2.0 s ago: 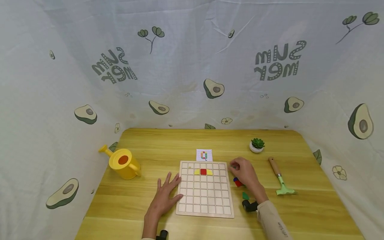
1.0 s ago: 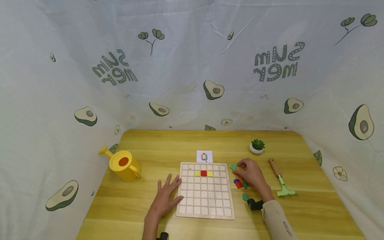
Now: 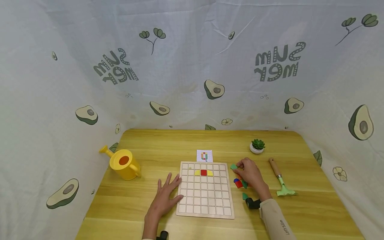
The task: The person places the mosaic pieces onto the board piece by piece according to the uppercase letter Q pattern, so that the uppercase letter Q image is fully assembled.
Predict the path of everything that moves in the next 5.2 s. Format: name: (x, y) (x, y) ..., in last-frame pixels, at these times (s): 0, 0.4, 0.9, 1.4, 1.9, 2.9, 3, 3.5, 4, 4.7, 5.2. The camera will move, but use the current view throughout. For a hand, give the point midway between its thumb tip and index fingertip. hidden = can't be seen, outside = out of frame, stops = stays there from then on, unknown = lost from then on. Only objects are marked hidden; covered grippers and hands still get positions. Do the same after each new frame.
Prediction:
green square tile: (234, 167) (234, 168) (233, 168) (233, 169) (231, 171) (217, 177) (216, 177) (213, 179) stops
right hand: (243, 171) (243, 171) (244, 171) (244, 171) (242, 172) (227, 177) (226, 177) (223, 178) (220, 178) (219, 182) (219, 182)

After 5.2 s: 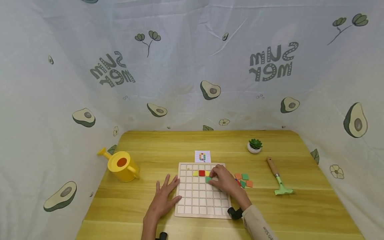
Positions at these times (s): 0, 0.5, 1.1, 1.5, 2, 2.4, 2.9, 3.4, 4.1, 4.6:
right hand: (217, 182) (217, 181) (216, 180) (222, 177) (239, 177) (249, 176) (253, 178) (253, 179) stops

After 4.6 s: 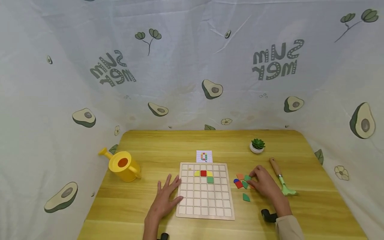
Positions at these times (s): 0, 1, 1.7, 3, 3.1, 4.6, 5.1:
green square tile: (247, 178) (246, 178) (245, 174) (215, 185) stops
right hand: (257, 181) (256, 181) (255, 174) (223, 184) stops

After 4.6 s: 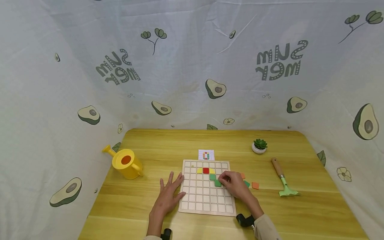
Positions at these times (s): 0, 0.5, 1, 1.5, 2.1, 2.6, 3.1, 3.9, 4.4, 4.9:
right hand: (226, 182) (226, 183) (223, 184) (221, 184) (221, 185) (237, 182) (254, 184) (260, 187) (254, 187) (254, 188)

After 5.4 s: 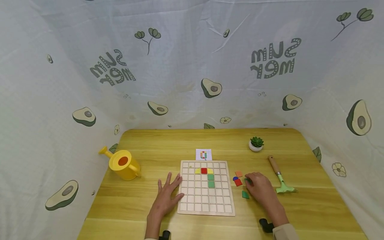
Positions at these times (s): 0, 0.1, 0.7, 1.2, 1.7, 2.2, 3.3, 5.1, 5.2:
green quarter-circle tile: (248, 180) (248, 180) (242, 176) (226, 182) (216, 188) (213, 191) stops
right hand: (254, 181) (254, 181) (249, 177) (234, 182) (223, 187) (218, 190) stops

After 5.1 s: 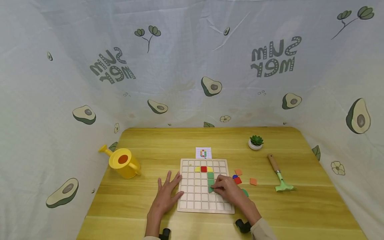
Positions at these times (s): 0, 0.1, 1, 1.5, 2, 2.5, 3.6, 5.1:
small blue tile: (235, 177) (235, 177) (235, 176) (235, 176) (235, 177) (232, 179) (233, 177) (212, 196)
right hand: (219, 190) (219, 191) (236, 181) (241, 178) (242, 179) (240, 180) (240, 180) (219, 198)

